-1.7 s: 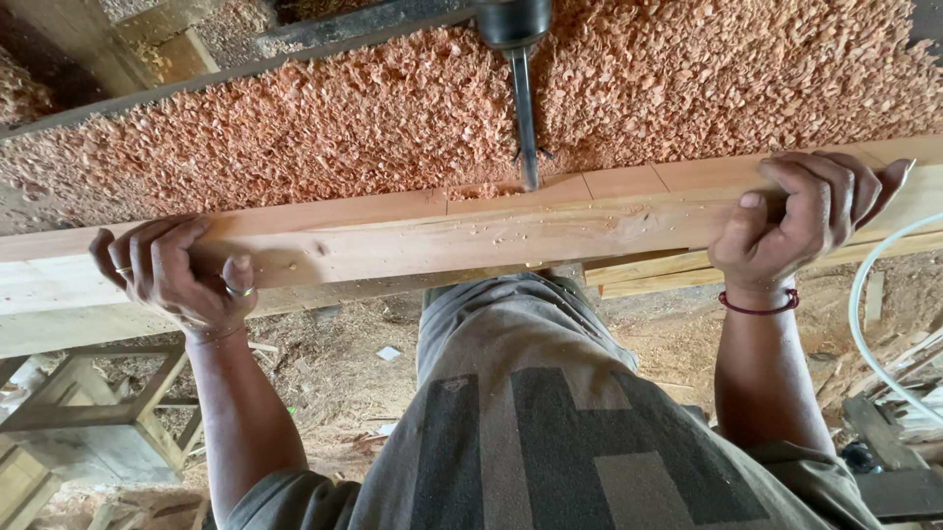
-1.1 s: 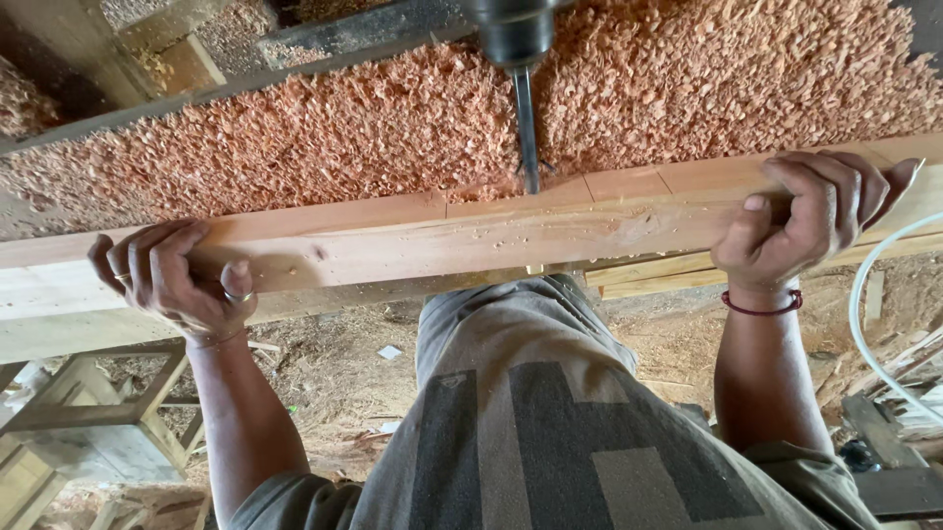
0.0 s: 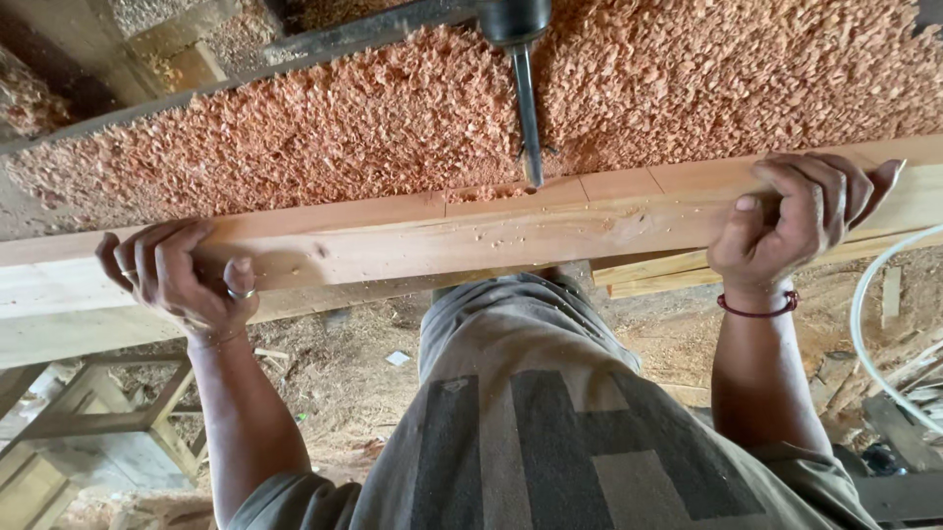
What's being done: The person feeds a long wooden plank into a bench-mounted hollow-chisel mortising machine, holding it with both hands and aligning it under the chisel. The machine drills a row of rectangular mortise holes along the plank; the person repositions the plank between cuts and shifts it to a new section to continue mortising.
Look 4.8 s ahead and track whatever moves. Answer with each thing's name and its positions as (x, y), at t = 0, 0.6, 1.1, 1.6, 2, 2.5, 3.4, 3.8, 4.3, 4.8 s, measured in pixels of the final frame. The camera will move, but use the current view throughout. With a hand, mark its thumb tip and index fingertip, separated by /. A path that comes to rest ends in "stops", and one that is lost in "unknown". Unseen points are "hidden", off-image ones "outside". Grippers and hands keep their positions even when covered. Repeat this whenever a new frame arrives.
long pale wooden plank: (508, 233) (504, 231) (504, 228) (503, 220) (501, 207) (498, 237) (496, 234) (496, 230) (495, 224) (494, 211)
left hand: (237, 258)/(208, 236) (232, 262)/(204, 236) (230, 261)/(202, 233) (225, 257)/(196, 232) (223, 258)/(195, 224) (231, 268)/(202, 244) (227, 270)/(198, 244) (222, 274)/(197, 245) (218, 272)/(194, 241) (215, 264)/(193, 235)
right hand: (755, 192)/(754, 176) (755, 186)/(754, 178) (754, 182)/(755, 171) (758, 173)/(761, 153) (774, 140)/(770, 120) (747, 192)/(739, 176) (747, 180)/(746, 169) (749, 178)/(748, 165) (756, 169)/(752, 156) (762, 157)/(759, 127)

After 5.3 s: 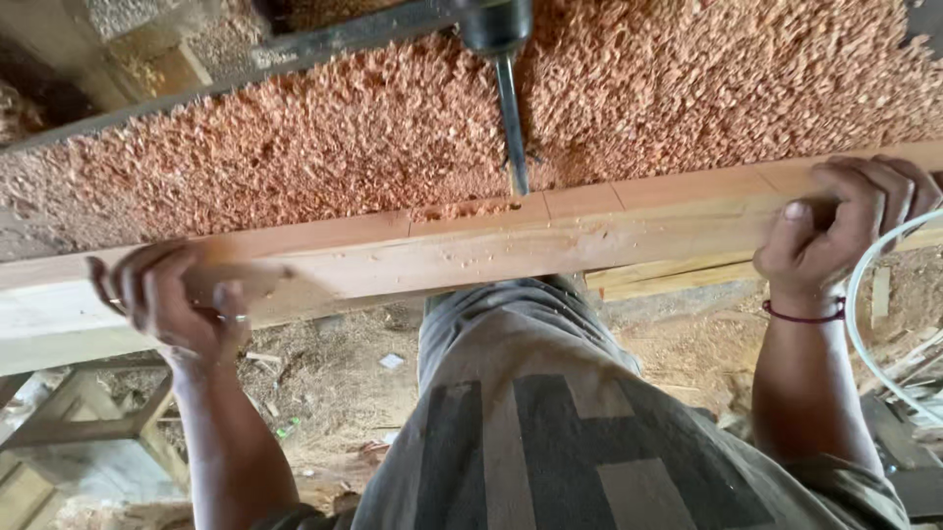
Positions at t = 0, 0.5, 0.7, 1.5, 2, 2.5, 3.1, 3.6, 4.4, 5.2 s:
long pale wooden plank: (474, 247) (471, 248) (473, 246) (474, 246) (471, 240) (470, 227) (468, 246) stops
left hand: (219, 279)/(197, 261) (240, 277)/(219, 250) (242, 277)/(217, 248) (240, 280)/(214, 250) (234, 277)/(210, 248) (226, 271)/(202, 240) (243, 283)/(213, 252) (231, 285)/(207, 255) stops
right hand: (806, 197)/(818, 176) (811, 191)/(823, 170) (808, 191)/(826, 167) (825, 182)/(838, 160) (819, 177)/(834, 159) (841, 153)/(851, 126) (805, 192)/(815, 166) (801, 186)/(812, 168) (807, 187)/(816, 165) (811, 183)/(820, 160)

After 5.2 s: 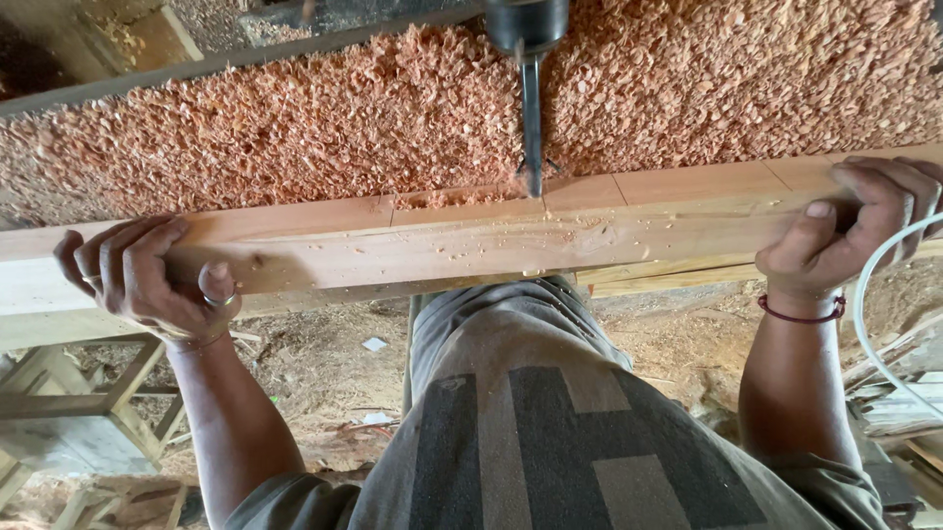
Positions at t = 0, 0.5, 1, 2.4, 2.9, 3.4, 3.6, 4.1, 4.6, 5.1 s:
long pale wooden plank: (464, 243) (465, 237) (462, 210) (444, 134) (469, 213) (461, 203) (459, 206) (487, 209) (507, 209) (497, 207)
left hand: (210, 266)/(184, 237) (206, 264)/(182, 234) (195, 242)/(173, 207) (102, 113)/(42, 111) outside outside outside (39, 206)/outside (88, 211)/(26, 264) (119, 211)/(67, 266)
right hand: (824, 201)/(834, 178) (831, 191)/(844, 169) (854, 147)/(861, 118) outside (916, 137)/(906, 147) (924, 130)/(916, 131) (934, 126)/(917, 136) outside outside outside

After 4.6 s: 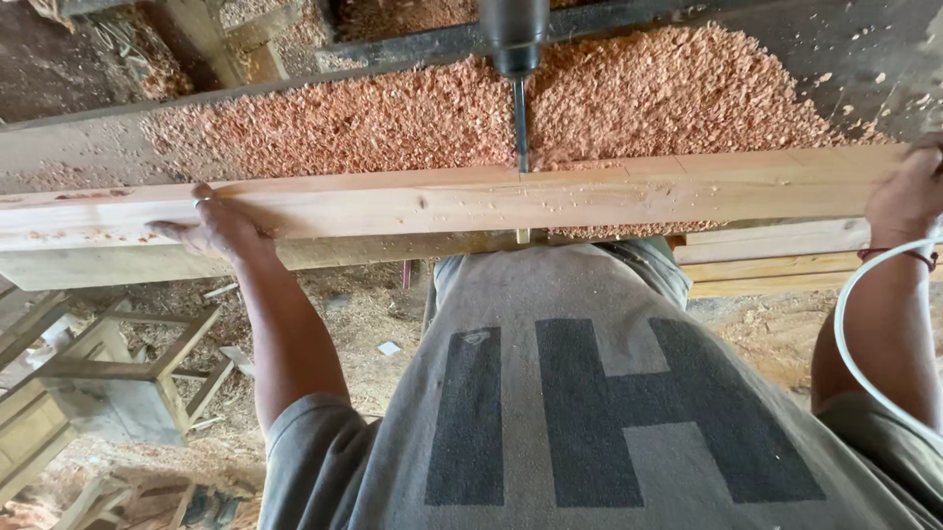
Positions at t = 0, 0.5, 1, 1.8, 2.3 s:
long pale wooden plank: (508, 200) (501, 199) (472, 206) (511, 196) (504, 193)
left hand: (199, 186)/(147, 223) (221, 187)/(176, 227) (157, 205)/(119, 239) (224, 183)/(177, 218) (207, 176)/(156, 212)
right hand: outside/(921, 110) outside outside outside outside

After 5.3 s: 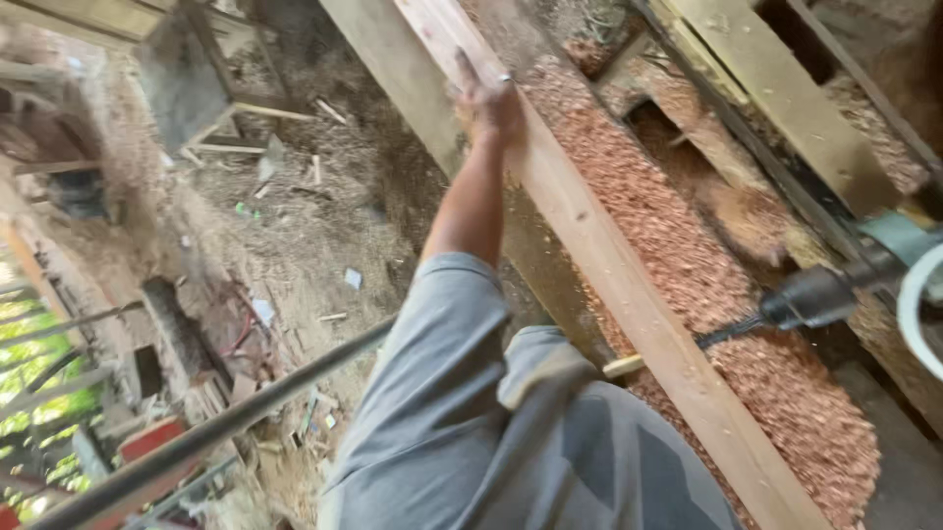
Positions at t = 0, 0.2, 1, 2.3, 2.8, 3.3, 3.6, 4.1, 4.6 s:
long pale wooden plank: (642, 309) (646, 327) (637, 339) (652, 358) (623, 321) (597, 334) (586, 311) (588, 295) (581, 290)
left hand: (509, 70)/(450, 43) (506, 73)/(453, 47) (502, 108)/(457, 86) (523, 125)/(473, 104) (479, 75)/(434, 52) (468, 84)/(424, 56) (447, 47)/(406, 21) (535, 139)/(514, 139) (538, 143)/(510, 134)

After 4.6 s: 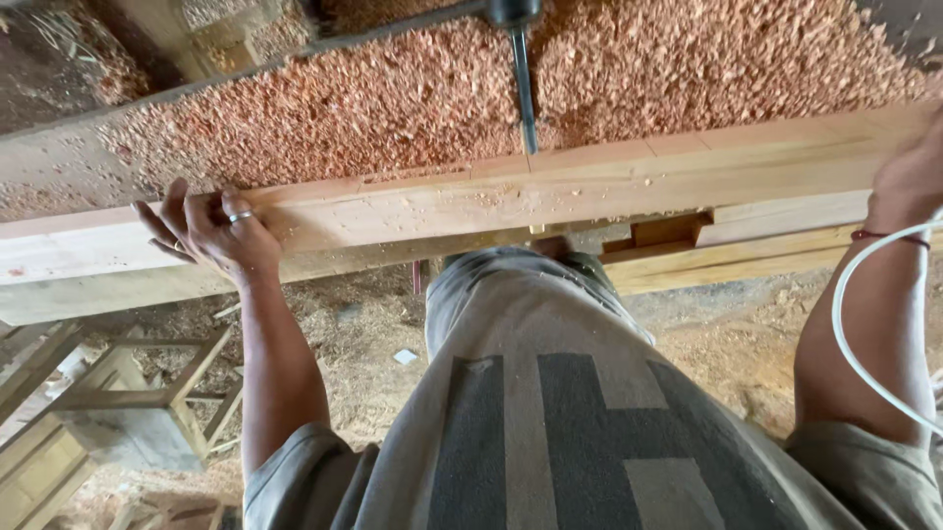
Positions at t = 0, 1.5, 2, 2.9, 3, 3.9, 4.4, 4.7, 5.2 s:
long pale wooden plank: (421, 209) (421, 203) (415, 194) (414, 214) (413, 214) (410, 214) (408, 206) (404, 193) (407, 217)
left hand: (222, 181)/(221, 197) (214, 190)/(207, 191) (203, 169)/(199, 178) (214, 212)/(203, 201) (214, 207)/(212, 208) (205, 205)/(200, 203) (202, 200)/(197, 196) (193, 189)/(198, 194) (205, 208)/(195, 200)
right hand: (929, 97)/(919, 88) outside/(928, 59) outside/(934, 39) outside/(920, 82) outside/(918, 80) outside/(914, 81) outside/(921, 74) outside/(928, 68) outside/(920, 101)

